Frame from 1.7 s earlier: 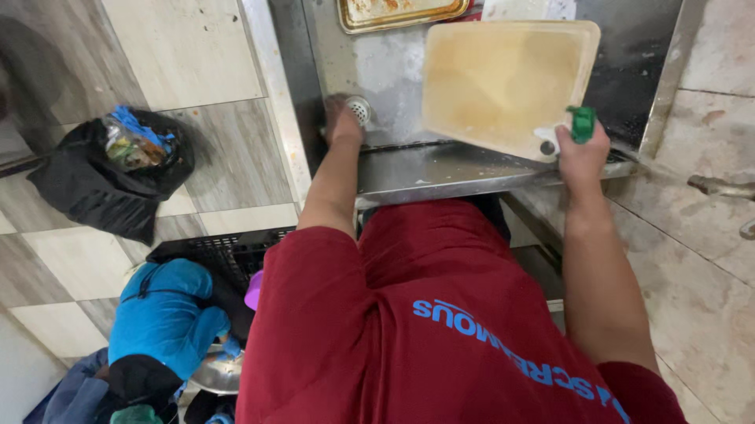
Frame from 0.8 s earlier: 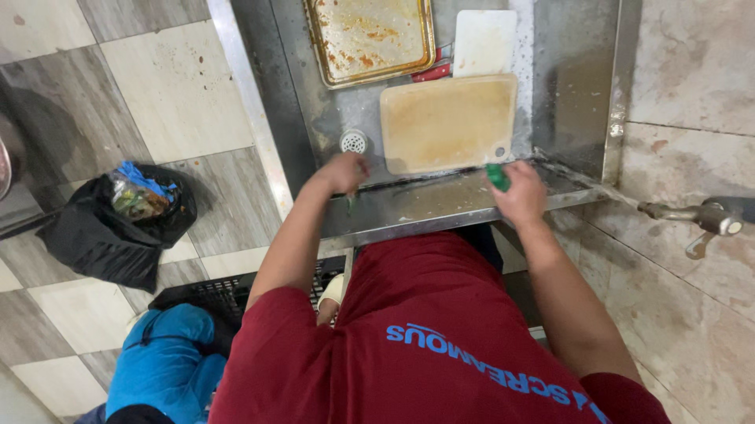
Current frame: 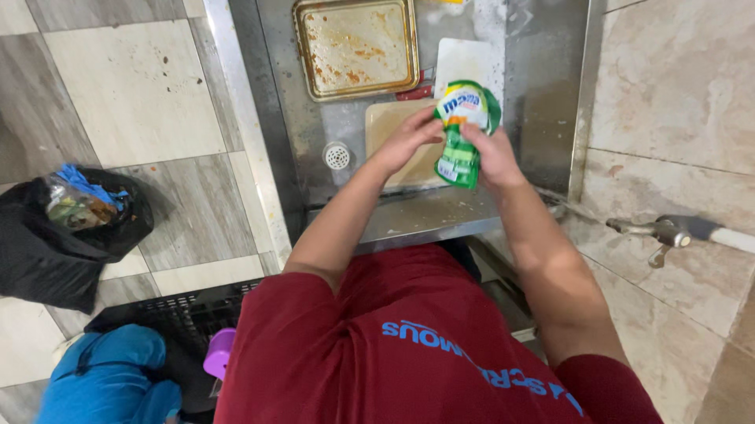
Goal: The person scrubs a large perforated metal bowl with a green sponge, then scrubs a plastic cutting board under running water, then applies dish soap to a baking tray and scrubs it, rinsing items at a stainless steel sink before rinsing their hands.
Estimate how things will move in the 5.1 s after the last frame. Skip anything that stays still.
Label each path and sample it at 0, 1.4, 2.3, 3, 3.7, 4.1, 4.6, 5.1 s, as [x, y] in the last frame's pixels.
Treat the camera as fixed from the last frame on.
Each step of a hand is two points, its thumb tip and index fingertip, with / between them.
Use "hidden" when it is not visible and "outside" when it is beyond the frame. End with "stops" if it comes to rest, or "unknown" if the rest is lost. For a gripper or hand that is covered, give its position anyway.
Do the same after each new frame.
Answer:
green sponge: [492, 112] [531, 248] [556, 259] [553, 257] [552, 255] [555, 255] [559, 261] [561, 262]
green dish soap pouch: [462, 132] [503, 241] [527, 248] [526, 244] [524, 241] [528, 243] [531, 248] [534, 246]
metal baking tray: [357, 47] [436, 88] [488, 134] [488, 144] [483, 155] [492, 162] [486, 184] [512, 141]
left hand: [435, 118]/[448, 109] [390, 122]/[386, 110] [436, 138]/[438, 127] [438, 137]/[441, 130] [433, 135]/[439, 135] [442, 140]/[446, 144] [442, 156]/[445, 161] [462, 105]/[462, 105]
right hand: [463, 128]/[459, 115] [495, 252]/[513, 225] [519, 256]/[542, 233] [518, 253]/[541, 231] [516, 252]/[538, 229] [519, 253]/[542, 227] [524, 256]/[546, 232] [526, 255]/[551, 232]

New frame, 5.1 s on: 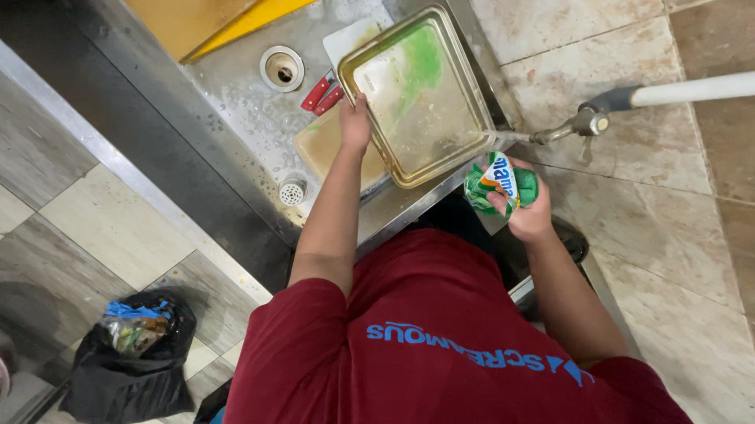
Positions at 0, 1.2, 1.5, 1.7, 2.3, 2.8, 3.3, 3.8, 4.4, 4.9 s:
beige plastic cutting board: [340, 145] [340, 145] [340, 145] [340, 145] [340, 145] [335, 143] [325, 156] [275, 153] [279, 149] [284, 126]
green sponge: [525, 186] [520, 184] [521, 183] [518, 183] [521, 196] [487, 172] [470, 160] [438, 132] [444, 125] [428, 127]
green dish soap pouch: [492, 184] [488, 183] [488, 182] [485, 183] [491, 195] [460, 176] [450, 166] [418, 147] [339, 166] [339, 166]
metal baking tray: [416, 97] [409, 101] [404, 103] [398, 105] stops
left hand: [363, 87]/[366, 86] [356, 105]/[357, 98] [351, 103]/[355, 104] [347, 104]/[352, 105] [373, 119]/[358, 117] [330, 147]/[314, 150] [297, 165]/[297, 166] [250, 187]/[249, 177] [254, 189]/[257, 182] [244, 193]/[260, 185]
right hand: [488, 196]/[502, 161] [486, 194]/[498, 161] [485, 194]/[496, 161] [483, 194]/[494, 161] [488, 205]/[501, 175] [462, 181]/[469, 162] [449, 170]/[456, 148] [414, 146]/[417, 134] [421, 114]/[426, 109] [425, 107]/[425, 104]

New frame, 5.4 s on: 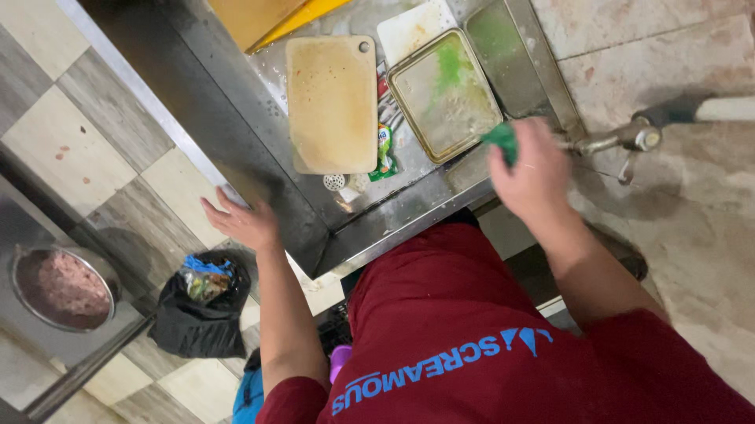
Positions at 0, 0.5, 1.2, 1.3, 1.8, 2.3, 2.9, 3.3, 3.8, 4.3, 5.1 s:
beige plastic cutting board: [333, 105] [333, 105] [333, 105] [333, 105] [333, 105] [333, 105] [343, 100] [319, 107] [296, 132] [319, 140] [361, 103]
green sponge: [501, 141] [585, 136] [461, 82] [436, 76] [455, 85] [426, 94] [313, 150] [291, 148] [273, 162] [293, 194] [377, 38]
left hand: [251, 198]/[215, 189] [268, 187]/[225, 182] [267, 213]/[223, 197] [265, 216]/[221, 200] [266, 219]/[225, 207] [268, 216]/[221, 203] [319, 161]/[307, 168] [295, 162]/[285, 163] [273, 181]/[262, 153] [293, 199]/[278, 176] [338, 198]/[339, 190]
right hand: [494, 147]/[509, 125] [610, 104]/[644, 105] [433, 80]/[469, 57] [414, 93]/[431, 56] [437, 90]/[455, 65] [413, 109]/[413, 82] [332, 154]/[311, 148] [304, 135]/[285, 129] [301, 165]/[272, 157] [318, 194]/[298, 186] [370, 45]/[371, 25]

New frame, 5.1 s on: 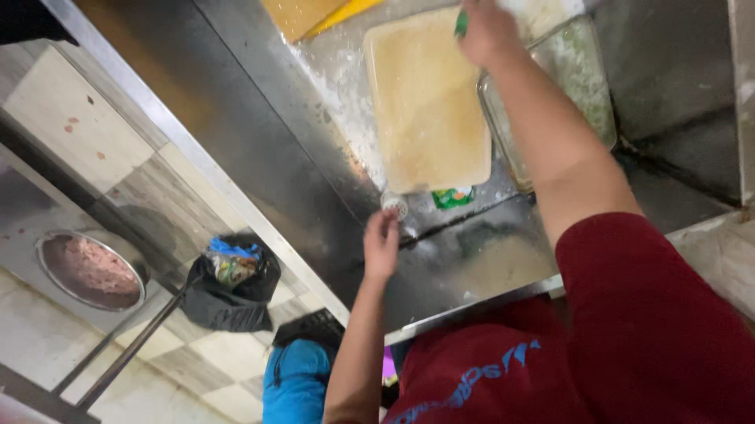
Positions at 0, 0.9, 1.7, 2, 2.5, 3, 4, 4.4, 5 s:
beige plastic cutting board: [427, 104] [437, 221] [411, 208] [441, 188] [437, 210] [438, 189] [410, 217] [531, 144] [456, 208]
green sponge: [462, 22] [383, 254] [561, 148] [611, 164] [447, 230] [360, 267] [483, 255] [563, 259] [549, 279]
left hand: [393, 222]/[394, 212] [381, 228]/[376, 199] [312, 242]/[320, 216] [343, 225]/[351, 195] [350, 239]/[346, 206] [347, 224]/[353, 195] [317, 277]/[319, 233] [352, 214]/[360, 162] [370, 226]/[373, 204]
right hand: [451, 32]/[456, 2] [381, 238]/[358, 232] [527, 147]/[540, 132] [598, 175]/[639, 134] [441, 239]/[451, 209] [366, 274]/[352, 256] [486, 269]/[485, 246] [535, 248]/[542, 244] [537, 285]/[547, 273]

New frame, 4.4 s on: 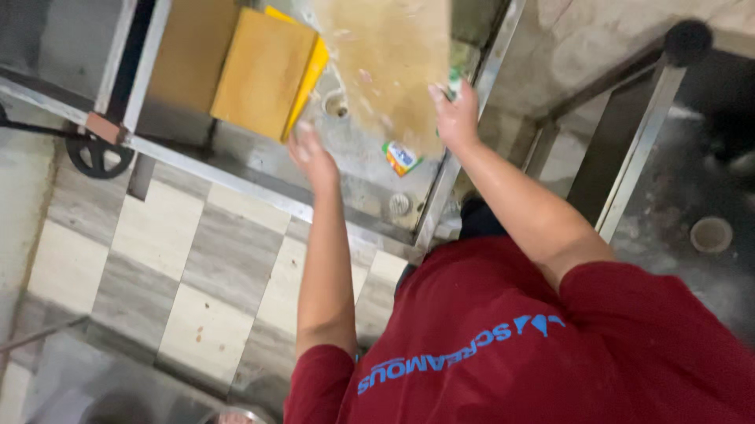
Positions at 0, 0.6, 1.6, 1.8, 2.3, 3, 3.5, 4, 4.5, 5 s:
beige plastic cutting board: [389, 61] [410, 142] [398, 181] [389, 200] [376, 229] [374, 227] [376, 235] [351, 248] [363, 244] [378, 229]
green sponge: [453, 85] [475, 111] [373, 207] [363, 225] [355, 263] [352, 269] [366, 206] [380, 144] [390, 161] [357, 236]
left hand: [311, 127]/[312, 122] [364, 183]/[361, 175] [383, 229]/[374, 213] [374, 255]/[375, 239] [367, 285]/[365, 286] [373, 283]/[366, 276] [368, 298]/[369, 300] [334, 301]/[320, 292] [347, 307]/[342, 306] [364, 295]/[351, 283]
right hand: [431, 92]/[438, 90] [475, 122]/[472, 110] [380, 204]/[360, 190] [378, 229]/[347, 221] [359, 260]/[358, 255] [352, 269]/[346, 262] [356, 230]/[354, 226] [376, 144]/[374, 141] [387, 163]/[391, 165] [365, 240]/[364, 236]

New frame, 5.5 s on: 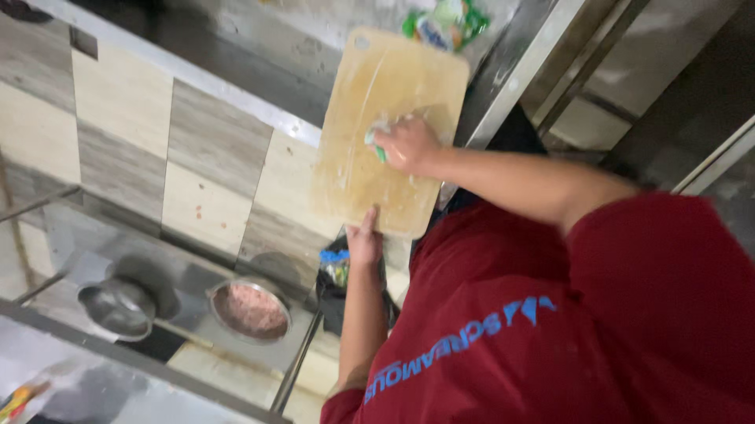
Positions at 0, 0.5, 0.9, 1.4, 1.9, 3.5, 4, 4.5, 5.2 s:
beige plastic cutting board: [390, 132] [353, 122] [498, 10] outside hidden hidden hidden hidden hidden
green sponge: [379, 141] [416, 7] [629, 64] [733, 194] [697, 179] hidden hidden outside hidden
green dish soap pouch: [445, 26] [445, 26] [445, 26] [445, 26] [445, 26] [445, 26] [445, 26] [445, 26] [437, 50]
left hand: [372, 212]/[360, 201] [311, 187]/[312, 174] [274, 100]/[355, 48] [404, 131]/[396, 128] [423, 127]/[410, 132] [302, 119]/[275, 142] [300, 110]/[274, 133] [303, 112]/[272, 133] [298, 104]/[269, 128]
right hand: [369, 138]/[367, 125] [401, 8]/outside [653, 22]/[639, 8] outside [702, 171]/[686, 162] unknown

